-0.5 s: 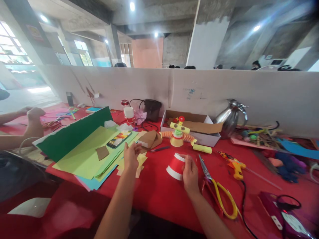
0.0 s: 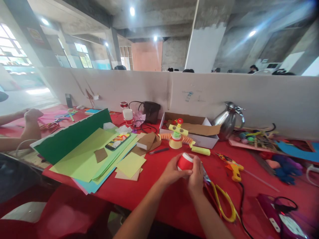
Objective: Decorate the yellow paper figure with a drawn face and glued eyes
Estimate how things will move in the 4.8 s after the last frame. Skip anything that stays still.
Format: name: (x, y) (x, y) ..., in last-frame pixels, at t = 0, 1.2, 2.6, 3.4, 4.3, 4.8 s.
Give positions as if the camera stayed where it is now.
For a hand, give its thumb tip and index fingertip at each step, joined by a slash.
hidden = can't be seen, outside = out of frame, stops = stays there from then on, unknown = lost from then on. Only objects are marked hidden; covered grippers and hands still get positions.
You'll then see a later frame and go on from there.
red and white paper cup: (185, 163) (187, 184) (174, 170) (177, 161) (172, 162) (173, 164)
scissors with red and yellow handles: (213, 189) (213, 189) (213, 189) (207, 182) (210, 188) (209, 188)
left hand: (192, 173)/(186, 155) (190, 196)/(187, 171) (178, 179)/(174, 162) (183, 166)/(174, 151) (177, 164)/(170, 151) (179, 165)/(172, 153)
right hand: (195, 158)/(188, 156) (188, 152)/(180, 152) (179, 160)/(175, 160) (211, 194)/(206, 184) (212, 196)/(213, 183) (210, 196)/(210, 184)

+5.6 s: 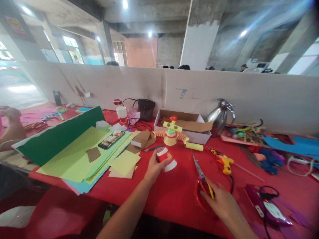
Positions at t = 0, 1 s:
red and white paper cup: (166, 159) (156, 157)
left hand: (170, 158)/(165, 149) (151, 146)/(157, 149)

